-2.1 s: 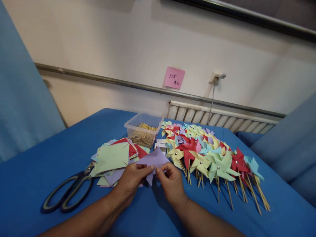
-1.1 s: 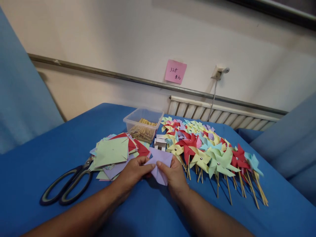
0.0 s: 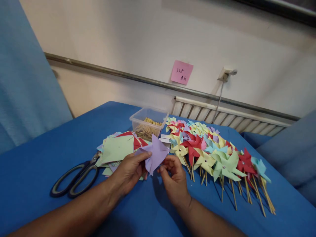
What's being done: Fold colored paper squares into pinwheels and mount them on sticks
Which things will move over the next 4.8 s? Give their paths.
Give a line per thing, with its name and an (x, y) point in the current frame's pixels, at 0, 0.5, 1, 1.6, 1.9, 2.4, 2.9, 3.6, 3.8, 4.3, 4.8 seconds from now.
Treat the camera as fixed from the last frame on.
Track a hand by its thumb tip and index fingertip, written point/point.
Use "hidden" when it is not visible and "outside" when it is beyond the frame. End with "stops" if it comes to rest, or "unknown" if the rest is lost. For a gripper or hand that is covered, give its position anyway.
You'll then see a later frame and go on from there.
purple paper pinwheel: (155, 154) (155, 155) (158, 157) (159, 159) (159, 159) (159, 160) (159, 160) (160, 160) (160, 162) (161, 171) (166, 160)
left hand: (154, 153)/(153, 156) (154, 152)/(154, 156) (160, 159)/(160, 158) (162, 162)/(161, 157) (162, 162)/(160, 159) (160, 161)/(158, 163) (160, 160)/(158, 163) (160, 160)/(159, 161) (162, 162)/(161, 160) (162, 170)/(160, 162) (165, 162)/(166, 160)
right hand: (160, 167)/(162, 160) (160, 173)/(161, 154) (162, 163)/(164, 168) (162, 164)/(165, 169) (162, 164)/(165, 169) (162, 165)/(165, 170) (162, 165)/(165, 170) (162, 164)/(164, 161) (168, 159)/(169, 152) (160, 168)/(161, 162) (168, 155)/(172, 153)

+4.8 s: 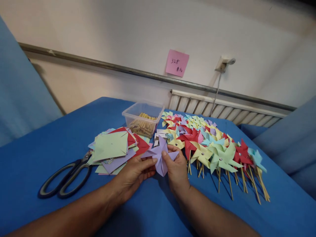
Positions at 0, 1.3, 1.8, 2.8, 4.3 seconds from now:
purple paper pinwheel: (160, 155) (152, 154) (153, 155) (154, 156) (156, 157)
left hand: (159, 158)/(160, 155) (153, 155)/(151, 159) (155, 156)/(154, 158) (156, 157)/(153, 160) (158, 160)/(157, 155)
right hand: (163, 150)/(167, 148) (157, 159)/(158, 164) (157, 159)/(159, 164) (157, 158)/(160, 164) (156, 158)/(161, 149)

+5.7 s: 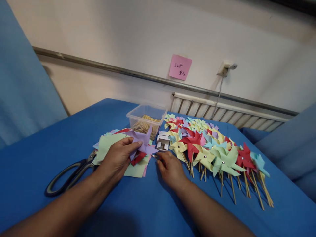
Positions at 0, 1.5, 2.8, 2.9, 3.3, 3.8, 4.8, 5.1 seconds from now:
purple paper pinwheel: (143, 144) (148, 147) (150, 149) stops
left hand: (144, 143)/(141, 144) (149, 147)/(145, 148) (152, 150)/(147, 152) stops
right hand: (159, 161)/(155, 155) (159, 162)/(157, 161) (161, 164)/(157, 163) (162, 164)/(159, 163) (159, 167)/(157, 168) (161, 165)/(160, 167) (159, 164)/(158, 165) (158, 169)/(158, 171)

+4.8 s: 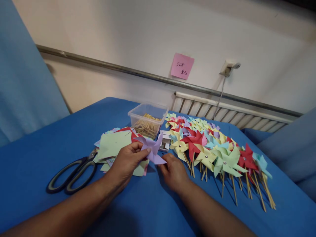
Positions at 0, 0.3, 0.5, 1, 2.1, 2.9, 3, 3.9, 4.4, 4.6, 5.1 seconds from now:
purple paper pinwheel: (152, 149) (152, 149) (152, 149) (153, 150) (157, 155) (157, 155) (157, 155) (158, 156) stops
left hand: (153, 149)/(150, 150) (153, 149)/(150, 151) (154, 150)/(149, 151) (154, 150)/(149, 152) (158, 157)/(155, 158) (157, 158)/(155, 159) (157, 157)/(156, 159) (155, 160)/(160, 157) (156, 161)/(159, 159) (156, 162)/(160, 161) (160, 157)/(157, 157)
right hand: (160, 163)/(159, 164) (159, 168)/(158, 169) (161, 168)/(159, 170) (164, 166)/(161, 167) (162, 161)/(159, 161) (162, 161)/(159, 161) (162, 160)/(159, 162) (162, 160)/(161, 164) (163, 160)/(161, 164) (163, 160)/(162, 164) (160, 157)/(162, 153)

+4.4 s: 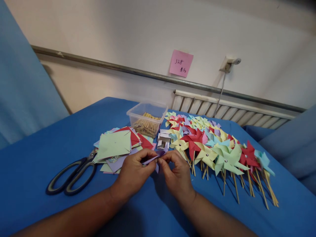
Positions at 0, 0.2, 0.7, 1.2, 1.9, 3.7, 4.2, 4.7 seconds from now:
purple paper pinwheel: (157, 157) (157, 157) (158, 156) (161, 158) (154, 156) (164, 178) (163, 177) (162, 176)
left hand: (155, 160)/(158, 159) (156, 162)/(159, 160) (160, 157)/(156, 157) (161, 160)/(156, 153) (157, 156)/(155, 162) (163, 177)/(163, 177) (163, 177)/(163, 176) (165, 174)/(163, 174)
right hand: (162, 160)/(161, 163) (163, 159)/(162, 163) (159, 156)/(162, 153) (162, 159)/(162, 160) (164, 164)/(156, 162) (141, 127)/(145, 127) unknown

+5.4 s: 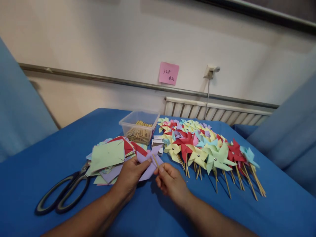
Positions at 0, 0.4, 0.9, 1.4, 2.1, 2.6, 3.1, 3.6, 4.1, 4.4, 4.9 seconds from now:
wooden stick: (157, 167) (154, 170) stops
left hand: (155, 158)/(154, 162) (153, 157)/(151, 162) (151, 158)/(148, 161) (151, 159)/(150, 161) (150, 160)/(147, 162) (151, 160)/(148, 161) (150, 160)/(145, 162) (150, 160)/(145, 162) (150, 160)/(146, 162) stops
right hand: (159, 165)/(156, 174) (154, 170)/(153, 179) (154, 171)/(153, 181) (156, 169)/(153, 180) (153, 172)/(153, 181) (153, 173)/(154, 180) stops

